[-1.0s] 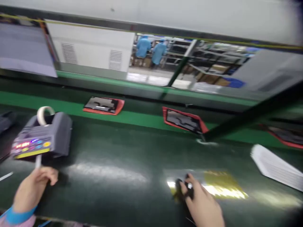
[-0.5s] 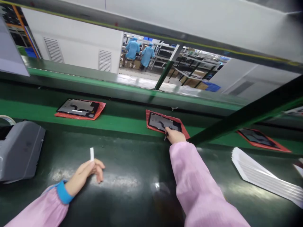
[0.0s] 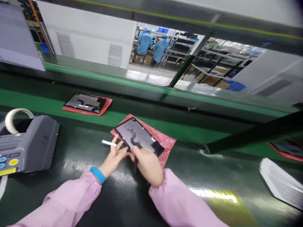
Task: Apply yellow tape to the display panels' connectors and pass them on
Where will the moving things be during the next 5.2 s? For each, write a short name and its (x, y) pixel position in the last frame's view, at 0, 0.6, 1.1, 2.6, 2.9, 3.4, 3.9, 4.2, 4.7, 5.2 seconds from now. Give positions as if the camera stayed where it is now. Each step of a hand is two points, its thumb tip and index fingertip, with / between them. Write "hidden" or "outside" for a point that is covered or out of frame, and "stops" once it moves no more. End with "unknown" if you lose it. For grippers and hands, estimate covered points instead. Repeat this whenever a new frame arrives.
display panel on red bubble wrap: (139, 139) (130, 150) (131, 166) (132, 164) stops
black tweezers: (135, 166) (158, 183) (175, 213) outside (162, 208) (154, 200) (154, 199) (153, 199) (154, 200) (160, 200)
white tape strip: (109, 143) (100, 143) (98, 169) hidden (108, 209) (111, 198) (110, 198) (114, 199) (124, 201) (127, 204)
small yellow tape piece: hidden hidden hidden (172, 216) (133, 198) (128, 195) stops
left hand: (127, 149)/(119, 135) (123, 148)/(110, 136) (112, 175)/(112, 159) (123, 201)/(135, 185) (118, 202)/(130, 198) (120, 201)/(129, 189) (120, 201)/(129, 187) (120, 201)/(129, 189) (122, 200)/(127, 197) (124, 199)/(131, 196)
right hand: (135, 152)/(135, 156) (149, 172)/(155, 176) (169, 200)/(164, 201) (187, 214)/outside (148, 196)/(154, 210) (140, 192)/(145, 202) (138, 192)/(143, 201) (138, 191)/(143, 200) (138, 191)/(143, 200) (148, 192)/(149, 194)

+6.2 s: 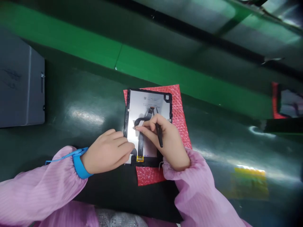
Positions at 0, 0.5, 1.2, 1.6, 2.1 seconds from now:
display panel on red bubble wrap: (148, 128) (148, 128) (156, 125) (167, 50) (108, 41)
black tweezers: (159, 129) (156, 126) (227, 172) (241, 193) (249, 214)
white tape strip: (135, 134) (135, 133) (143, 85) (149, 52) (149, 52)
left hand: (130, 148)/(130, 150) (130, 142)/(136, 136) (143, 160)/(158, 146) (171, 81)/(168, 57) (180, 195)/(196, 186)
right hand: (135, 129)/(153, 132) (136, 126)/(154, 127) (212, 160)/(227, 169) (249, 187)/(229, 174) (217, 191)/(220, 198)

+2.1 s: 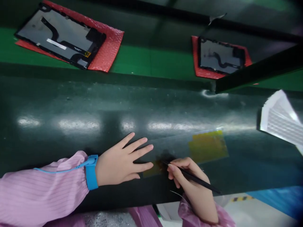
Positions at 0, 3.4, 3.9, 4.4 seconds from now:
black tweezers: (192, 177) (185, 187) (184, 181) (197, 158)
right hand: (168, 164)/(172, 170) (165, 175)/(170, 179) (165, 173)/(169, 180) (172, 143)/(167, 141)

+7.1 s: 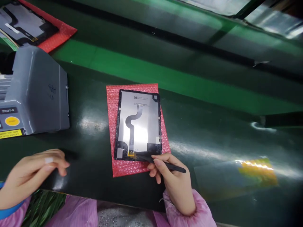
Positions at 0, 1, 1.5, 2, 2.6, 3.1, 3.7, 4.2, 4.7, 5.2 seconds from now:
display panel on red bubble wrap: (138, 125) (141, 122) (141, 122) (141, 123) (141, 123) (140, 126) (140, 126) (140, 126) (141, 126) (179, 64)
black tweezers: (163, 163) (165, 162) (165, 163) (164, 161) (165, 162) (161, 146) (157, 127) (145, 116) (196, 119) (250, 195)
white tape strip: (49, 161) (114, 143) (115, 146) (124, 141) (137, 133) (152, 119) (132, 129) (123, 123) (128, 99) (135, 71)
left hand: (56, 160)/(64, 164) (117, 145)/(139, 136) (117, 146)/(140, 136) (120, 149)/(138, 150) (126, 156)/(141, 161) (134, 193)/(148, 191) (119, 158)/(134, 163) (115, 134)/(129, 134) (122, 162)/(138, 149) (173, 93)/(172, 69)

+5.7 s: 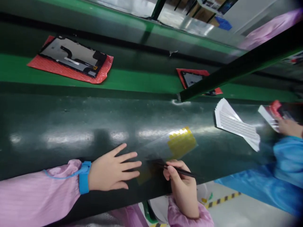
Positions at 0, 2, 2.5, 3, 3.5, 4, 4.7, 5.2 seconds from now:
display panel on red bubble wrap: (196, 81) (196, 81) (174, 80) (162, 58) (25, 60) (35, 151) (19, 155) (40, 143)
black tweezers: (175, 169) (174, 150) (162, 89) (171, 59) hidden (116, 216) (91, 173) (85, 172)
white tape strip: hidden hidden hidden hidden (73, 163) outside outside (37, 209)
small yellow tape piece: hidden hidden hidden (197, 42) (163, 74) (67, 165) (64, 177) (58, 175)
right hand: (167, 165)/(166, 165) (162, 138)/(159, 138) (155, 86)/(161, 79) (165, 65)/(175, 56) unknown

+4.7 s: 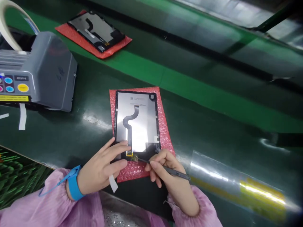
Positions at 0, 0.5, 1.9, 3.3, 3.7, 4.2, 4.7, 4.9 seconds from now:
display panel on red bubble wrap: (137, 126) (137, 121) (137, 121) (136, 124) (136, 124) (136, 124) (138, 126) (149, 111)
black tweezers: (166, 169) (162, 166) (161, 168) hidden (140, 122) (135, 113) (183, 101) (239, 149)
white tape strip: (113, 183) (120, 177) (120, 181) (148, 204) (127, 136) (124, 130) stops
small yellow tape piece: (134, 158) (132, 154) (131, 153) stops
left hand: (118, 162)/(133, 159) (122, 161)/(137, 146) (121, 160)/(131, 158) (134, 215)/(141, 210) (121, 153)/(128, 148) (118, 139)/(124, 132) (125, 171)/(138, 151) (140, 145)/(151, 129)
right hand: (150, 161)/(155, 166) (146, 159)/(153, 165) (143, 162)/(148, 165) unknown

